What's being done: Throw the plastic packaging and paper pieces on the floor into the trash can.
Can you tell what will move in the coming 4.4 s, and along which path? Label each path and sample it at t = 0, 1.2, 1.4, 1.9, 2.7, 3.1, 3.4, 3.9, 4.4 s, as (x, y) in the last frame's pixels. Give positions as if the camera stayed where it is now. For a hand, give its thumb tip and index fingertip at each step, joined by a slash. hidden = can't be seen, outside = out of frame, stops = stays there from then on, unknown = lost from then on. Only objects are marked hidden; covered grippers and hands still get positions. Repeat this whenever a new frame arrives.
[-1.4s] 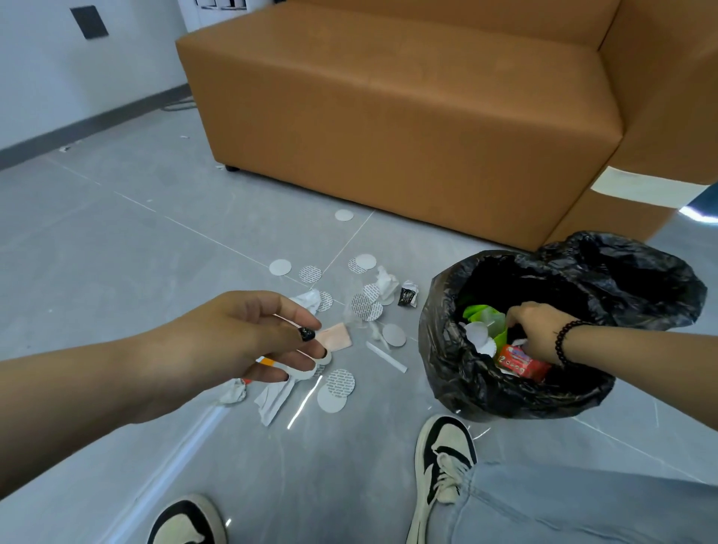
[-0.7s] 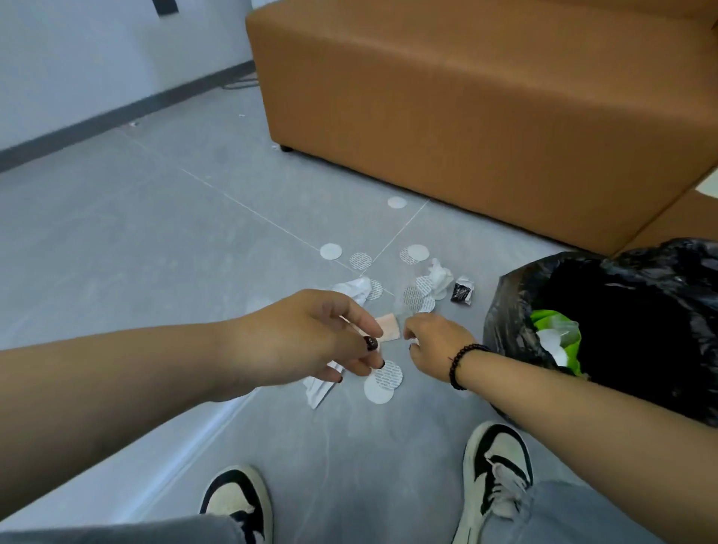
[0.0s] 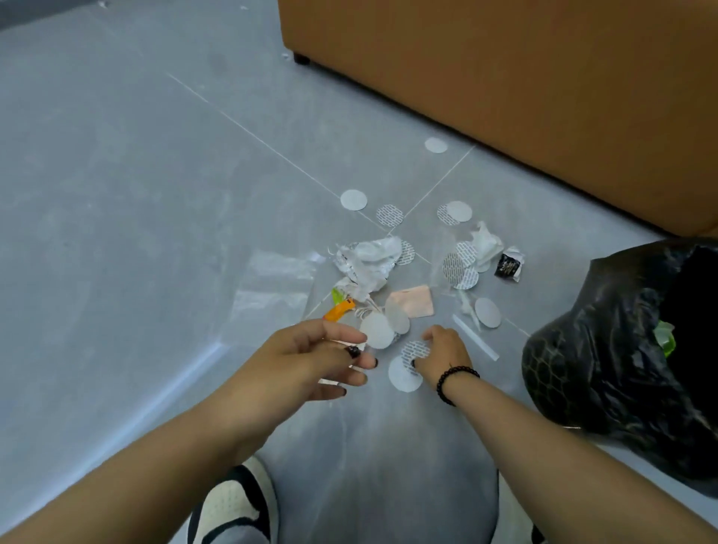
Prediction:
printed round paper piece: (414, 354) (252, 389) (242, 385) (241, 405) (239, 390) (265, 373) hidden hidden hidden
small transparent plastic bag: (269, 297) (269, 297) (263, 303) (292, 355) (308, 366) (310, 388) (274, 393) (283, 413) (320, 410)
orange wrapper with crumpled white paper: (340, 310) (340, 310) (340, 310) (340, 310) (340, 310) (340, 310) (301, 350) (319, 367) (370, 351)
left hand: (348, 358)/(364, 346) (240, 385)/(234, 373) (227, 387)/(233, 373) (228, 404)/(231, 390) (233, 392)/(234, 370) (288, 407)/(274, 351) (256, 399)/(263, 397) (257, 416)/(269, 408) (291, 416)/(305, 408)
right hand: (417, 359)/(424, 338) (286, 339)/(295, 344) (283, 339)/(287, 339) (356, 411)/(347, 407) (324, 351)/(322, 342) (328, 373)/(321, 375) (311, 344)/(298, 335) (320, 370)/(318, 334) (376, 364)/(381, 373)

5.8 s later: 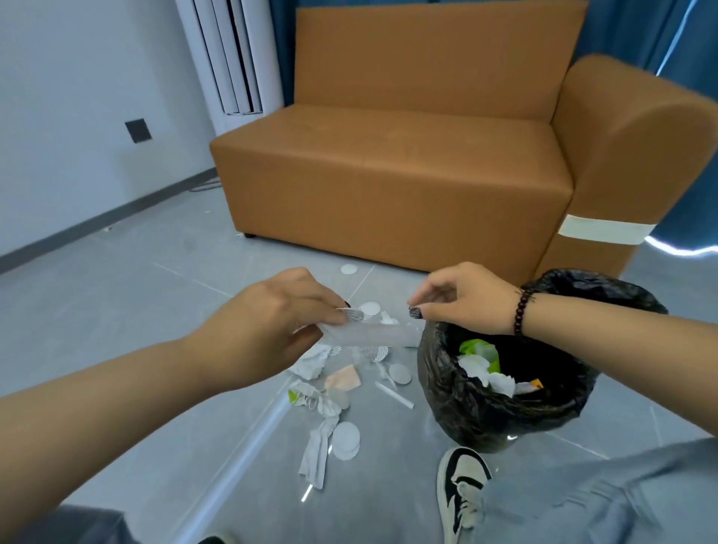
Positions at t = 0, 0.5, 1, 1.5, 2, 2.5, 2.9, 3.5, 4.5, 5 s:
printed round paper piece: (351, 315) (349, 320) (491, 366) hidden hidden hidden hidden hidden hidden hidden
small transparent plastic bag: (374, 334) (353, 346) (332, 329) (321, 276) (323, 259) (322, 284) (317, 285) (326, 301) (331, 307) (342, 293)
left hand: (325, 322)/(344, 322) (317, 328)/(333, 329) (314, 315)/(313, 319) (286, 269)/(296, 270) (255, 283)/(276, 264) (250, 256)/(261, 269) (252, 272)/(254, 270) (228, 292)/(262, 292) (284, 295)/(302, 290) (288, 304)/(311, 284)
right hand: (416, 310)/(412, 306) (370, 311)/(366, 319) (505, 348)/(514, 357) (356, 284)/(355, 290) (369, 258)/(343, 248) (353, 249)/(335, 265) (338, 280)/(330, 263) (372, 283)/(340, 291) (346, 297)/(326, 288) (372, 276)/(364, 253)

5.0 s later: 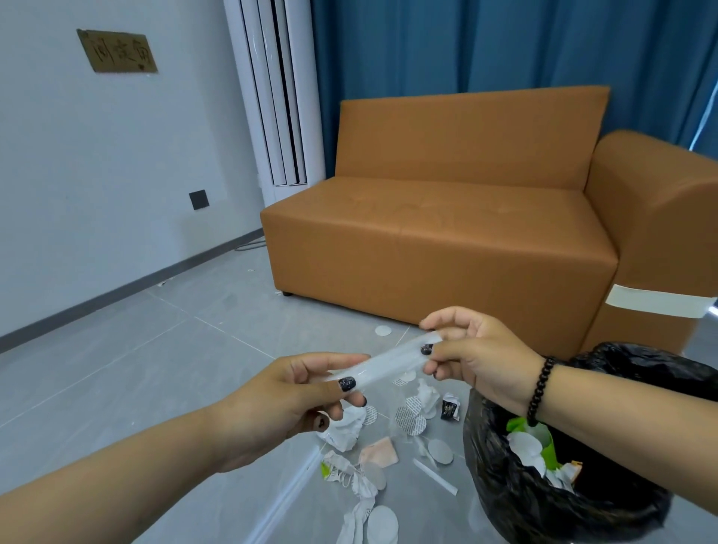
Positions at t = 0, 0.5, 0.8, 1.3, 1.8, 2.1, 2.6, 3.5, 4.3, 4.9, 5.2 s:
small transparent plastic bag: (387, 363) (533, 379) (570, 420) (601, 502) (616, 510) (624, 516) (640, 525) (640, 525) (640, 525) (640, 525) hidden
white round paper pieces: (381, 525) (381, 525) (381, 525) (381, 525) (381, 525) (381, 525) (381, 525) (376, 527) (380, 480) (388, 471) (398, 437)
white and green plastic packaging: (356, 489) (356, 489) (356, 489) (356, 489) (356, 489) (356, 489) (356, 489) (355, 473) (346, 481) (343, 469) (372, 464)
left hand: (351, 387)/(372, 366) (342, 400)/(359, 389) (353, 420)/(373, 417) (369, 436)/(382, 434) (359, 451)/(380, 450) (338, 497)/(351, 494) (346, 531)/(353, 524) (354, 534)/(345, 536) (349, 537)/(340, 524) (342, 515)/(339, 516) (368, 478)/(362, 492)
right hand: (428, 358)/(420, 334) (546, 355)/(543, 341) (584, 390)/(570, 385) (614, 461)/(580, 459) (471, 445)/(456, 449) (429, 443)/(430, 446) (414, 509)/(418, 512) (382, 537)/(386, 528) (379, 486)/(391, 463) (391, 475)/(391, 474) (408, 432)/(402, 424)

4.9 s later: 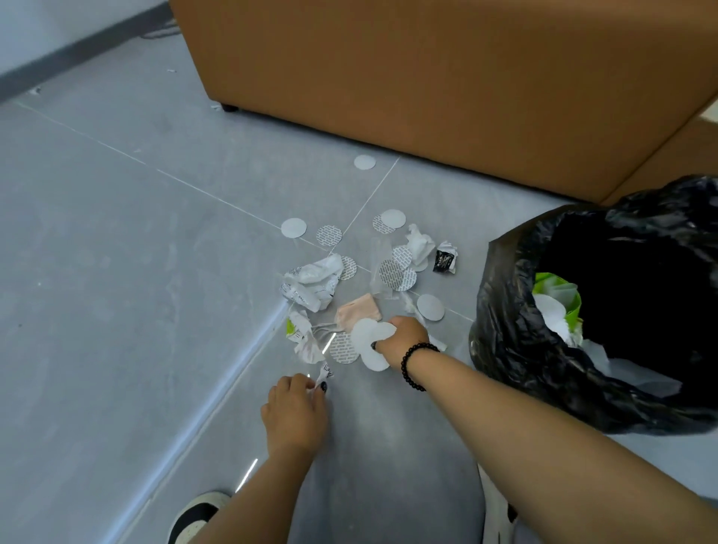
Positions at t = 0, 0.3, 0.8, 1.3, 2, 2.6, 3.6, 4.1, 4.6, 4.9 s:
white round paper pieces: (371, 341) (392, 315) (655, 270) (652, 304) outside stops
white and green plastic packaging: (311, 350) (349, 350) (342, 398) (362, 400) (389, 249) (413, 242) (381, 283) (443, 235) (446, 229) (410, 208)
left hand: (315, 382)/(312, 381) (346, 359)/(339, 378) (419, 349)/(405, 371) (440, 390)/(432, 411) (502, 314)/(480, 269) unknown
right hand: (375, 341)/(374, 340) (406, 306)/(396, 293) (661, 257)/(637, 242) (649, 285)/(694, 312) (529, 378)/(427, 104) unknown

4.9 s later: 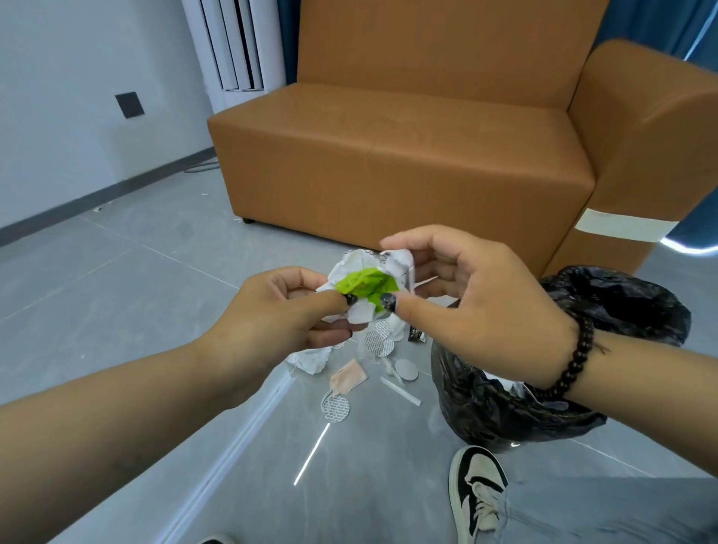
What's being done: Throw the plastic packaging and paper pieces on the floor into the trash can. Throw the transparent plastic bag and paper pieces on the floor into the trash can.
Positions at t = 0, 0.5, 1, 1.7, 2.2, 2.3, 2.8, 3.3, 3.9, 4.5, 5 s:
white and green plastic packaging: (368, 285) (350, 283) (418, 295) (543, 378) (540, 368) (539, 366) (536, 357) stops
large transparent plastic bag: hidden hidden hidden (373, 340) (373, 340) (373, 340) (373, 340) (373, 340) (373, 340) (380, 340) (356, 294)
left hand: (347, 305)/(349, 297) (343, 291)/(357, 287) (352, 322)/(376, 329) (352, 352)/(371, 357) (352, 398)/(359, 394) (347, 393)/(352, 390) (325, 353)/(333, 354) (294, 358)/(302, 360) (291, 373)/(300, 375) (300, 354)/(307, 357) (312, 302)/(303, 292)
right hand: (386, 298)/(378, 248) (376, 323)/(364, 260) (435, 299)/(418, 285) (558, 362)/(554, 369) (457, 352)/(452, 362) (437, 352)/(435, 361) (388, 367)/(393, 369) (343, 366)/(350, 348) (351, 377)/(351, 358) (371, 326)/(381, 323) (367, 278)/(375, 269)

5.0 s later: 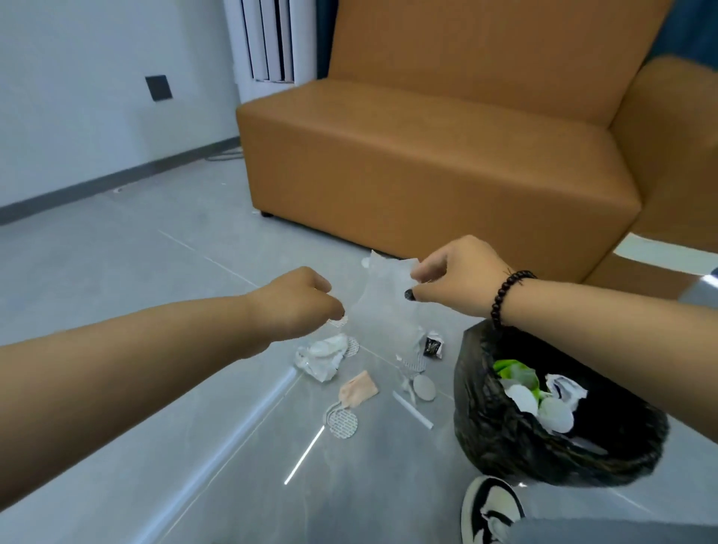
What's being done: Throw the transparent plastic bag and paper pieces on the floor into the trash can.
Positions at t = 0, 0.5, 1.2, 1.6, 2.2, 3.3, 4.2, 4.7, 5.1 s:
large transparent plastic bag: (384, 303) (374, 300) (360, 352) (378, 375) (419, 396) (427, 393) (415, 391) (425, 410) (432, 384)
round paper piece with printed back: hidden (422, 273) (474, 314) hidden hidden hidden hidden hidden hidden
left hand: (341, 311)/(332, 298) (367, 278)/(385, 280) (335, 326)/(341, 312) (359, 322)/(368, 331) (431, 365)/(423, 310) (379, 310)/(402, 290) (376, 330)/(386, 316) (458, 373)/(405, 332) (440, 389)/(431, 356)
right hand: (404, 290)/(412, 280) (452, 259)/(472, 211) (490, 307)/(483, 309) (549, 344)/(550, 330) (507, 350)/(485, 334) (522, 328)/(482, 293) (513, 360)/(499, 346) (495, 372)/(490, 360) (499, 362)/(493, 350)

